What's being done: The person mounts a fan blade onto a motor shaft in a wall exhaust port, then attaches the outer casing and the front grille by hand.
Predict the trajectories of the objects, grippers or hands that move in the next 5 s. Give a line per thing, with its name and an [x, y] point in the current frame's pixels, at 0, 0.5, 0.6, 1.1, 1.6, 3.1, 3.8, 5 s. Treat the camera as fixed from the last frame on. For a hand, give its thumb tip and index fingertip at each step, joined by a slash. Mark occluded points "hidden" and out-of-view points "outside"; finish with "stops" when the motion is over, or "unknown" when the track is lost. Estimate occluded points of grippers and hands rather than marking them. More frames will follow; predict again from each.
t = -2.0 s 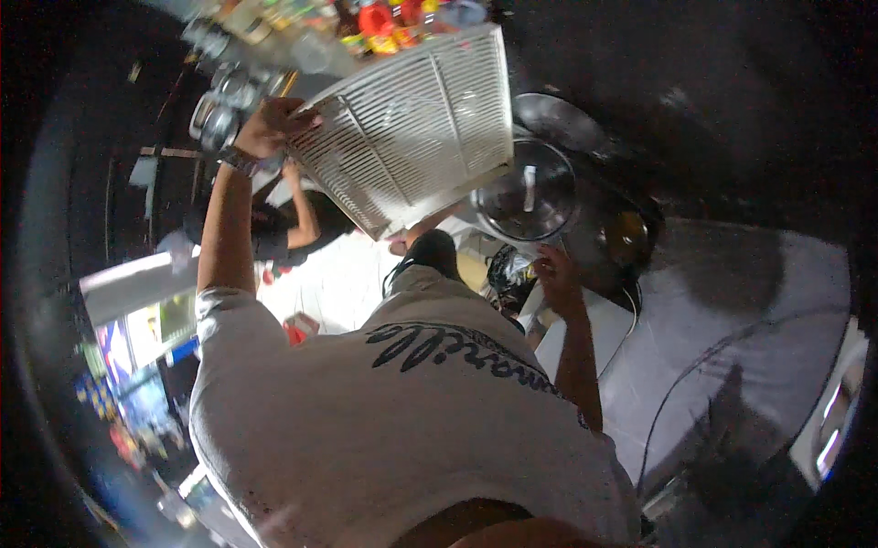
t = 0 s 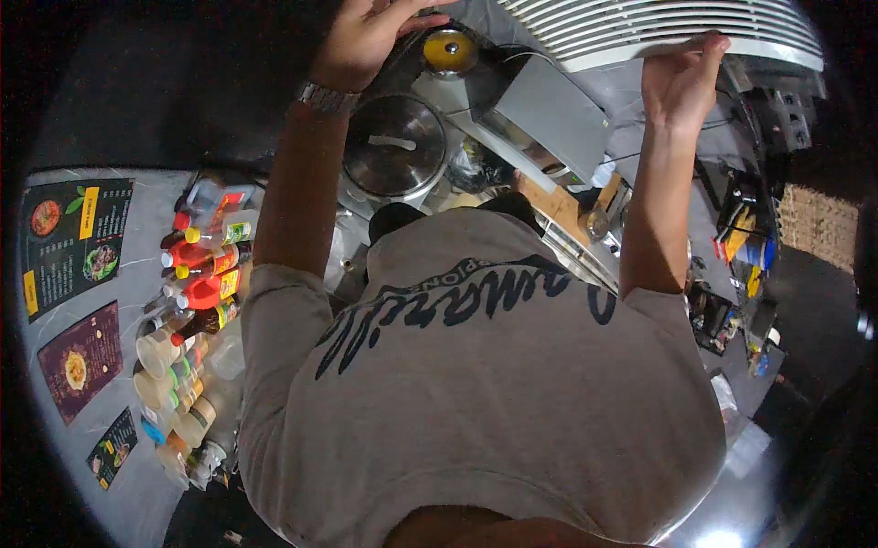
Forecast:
white slatted fan grille: [665, 22] [669, 27] outside hidden hidden hidden hidden hidden
right hand: [726, 49]/[692, 11] [718, 95]/[690, 54] [687, 76]/[669, 48] outside unknown

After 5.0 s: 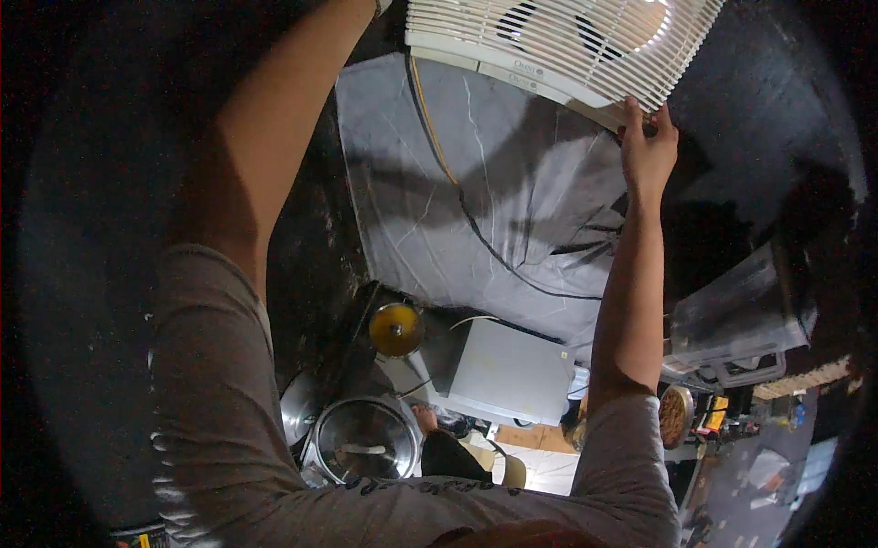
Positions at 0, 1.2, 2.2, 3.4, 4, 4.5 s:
white slatted fan grille: [556, 30] outside outside outside outside [561, 1]
right hand: [631, 102]/[654, 100] [618, 115]/[643, 105] [687, 33]/[700, 33] [671, 15]/[702, 19] outside outside

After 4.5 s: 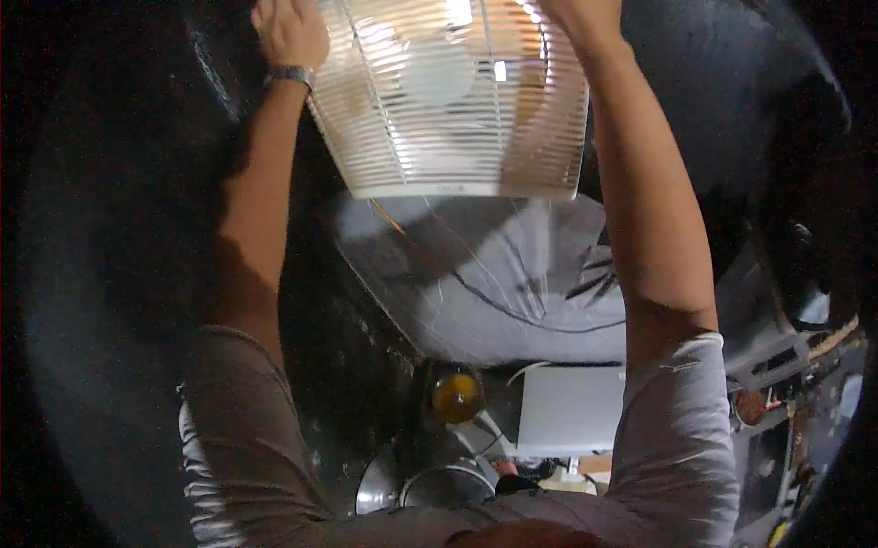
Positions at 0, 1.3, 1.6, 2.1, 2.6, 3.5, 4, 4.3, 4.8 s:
white slatted fan grille: [446, 82] [487, 129] [540, 106] [505, 90] [462, 90] [404, 93] [349, 96] outside [399, 111]
left hand: [310, 2]/outside [341, 159]/[333, 155] [400, 205]/[411, 192] [444, 167]/[469, 165] [437, 183]/[459, 183] [390, 228]/[423, 227] [296, 211]/[356, 210] [136, 75]/[251, 80] [233, 181]/[269, 184]
right hand: outside [574, 141]/[593, 129] [569, 142]/[585, 142] [586, 138]/[600, 140] [591, 151]/[597, 153] [601, 173]/[601, 165] [658, 122]/[636, 104] outside [666, 60]/[636, 64]

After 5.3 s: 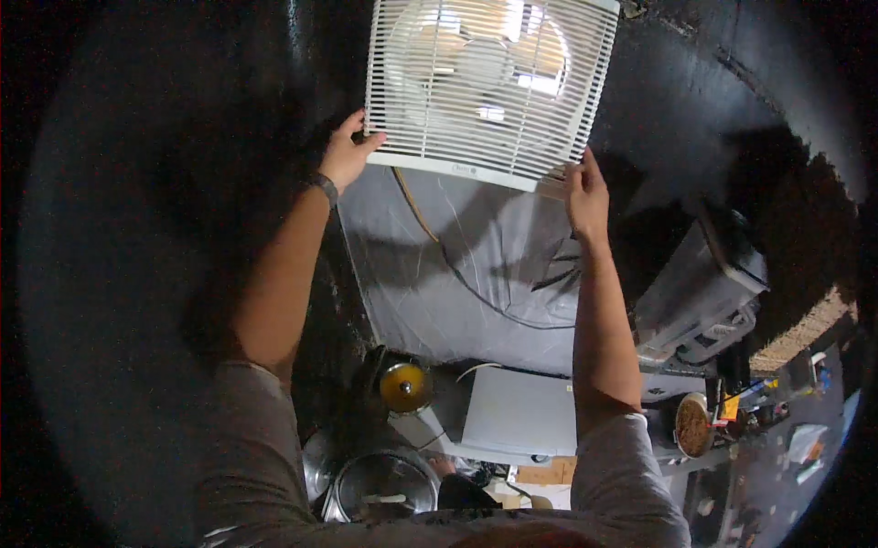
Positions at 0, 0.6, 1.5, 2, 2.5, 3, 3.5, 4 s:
white slatted fan grille: [484, 75] [488, 78] [482, 69] [494, 56] [499, 53] [484, 60] [493, 68] [494, 68]
left hand: [387, 135]/[377, 113] [395, 123]/[381, 102] [400, 100]/[374, 44] [458, 13]/outside [448, 7]/outside outside outside outside
right hand: [573, 165]/[586, 145] [568, 156]/[582, 136] [562, 159]/[577, 139] [552, 160]/[570, 140] [579, 38]/[612, 17] outside [581, 1]/outside [601, 20]/[612, 3]

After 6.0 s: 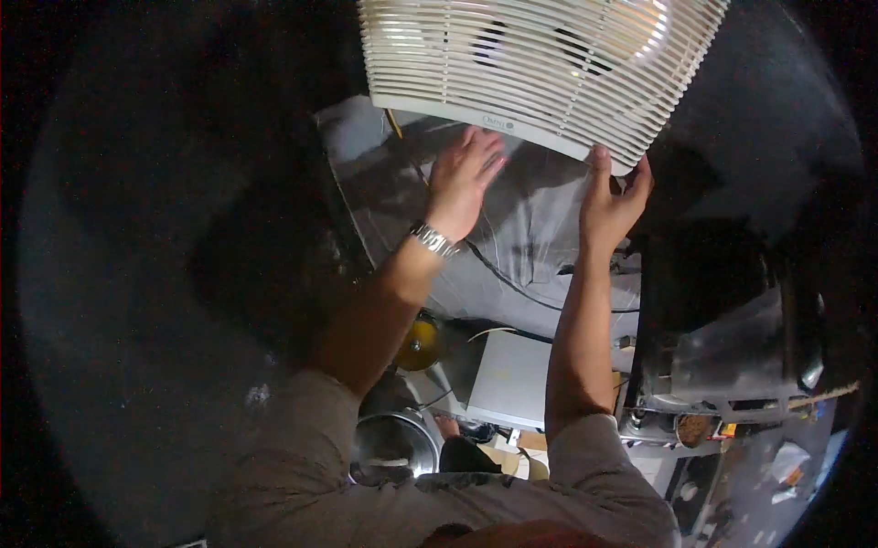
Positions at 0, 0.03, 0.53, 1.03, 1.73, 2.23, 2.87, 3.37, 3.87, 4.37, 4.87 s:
white slatted fan grille: [528, 48] [527, 48] [530, 54] [509, 37] [493, 7] outside outside [537, 7] [517, 53] stops
left hand: [465, 138]/[470, 131] [475, 134]/[482, 126] [480, 138]/[480, 128] [366, 100]/[363, 89] [355, 78]/[351, 63] [352, 33]/[349, 25] outside outside [397, 343]/[397, 315] [395, 454]/[396, 443] [395, 521]/[390, 512]
right hand: [601, 150]/[633, 150] [601, 149]/[632, 148] [599, 160]/[629, 150] [606, 171]/[623, 158] [631, 160]/[643, 149] [648, 116]/[655, 104] outside unknown

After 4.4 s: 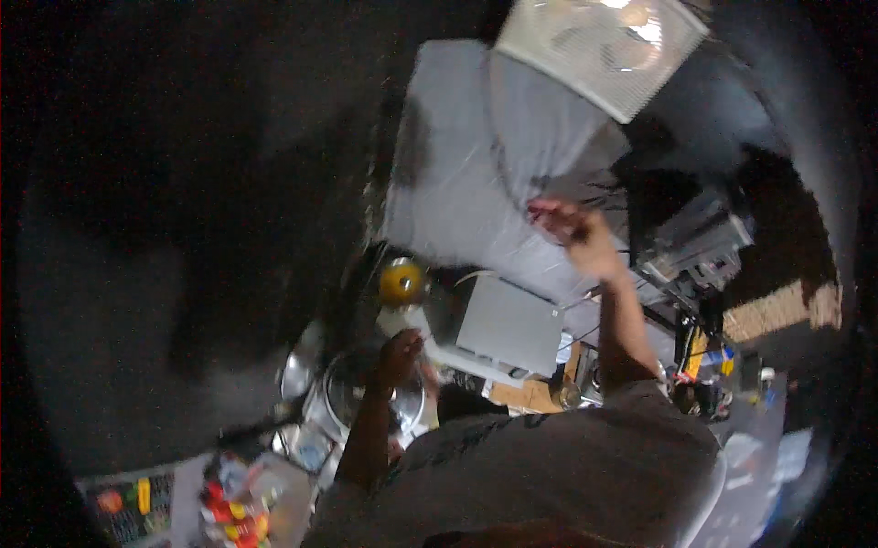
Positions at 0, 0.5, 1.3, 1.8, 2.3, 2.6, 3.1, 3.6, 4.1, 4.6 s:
left hand: [422, 343]/[421, 334] [399, 443]/[391, 435] [370, 509]/[374, 507] [368, 484]/[374, 482] [375, 479]/[377, 479] [360, 501]/[364, 499] [333, 459]/[339, 460] [354, 470]/[357, 470] [380, 505]/[384, 500] [367, 505]/[368, 502]
right hand: [547, 226]/[536, 209] [354, 423]/[337, 416] [321, 463]/[314, 452] [323, 447]/[323, 437] [321, 454]/[328, 444] [317, 455]/[327, 444] [323, 453]/[332, 444] [325, 458]/[333, 450] [325, 455]/[334, 446] [338, 439]/[334, 431]

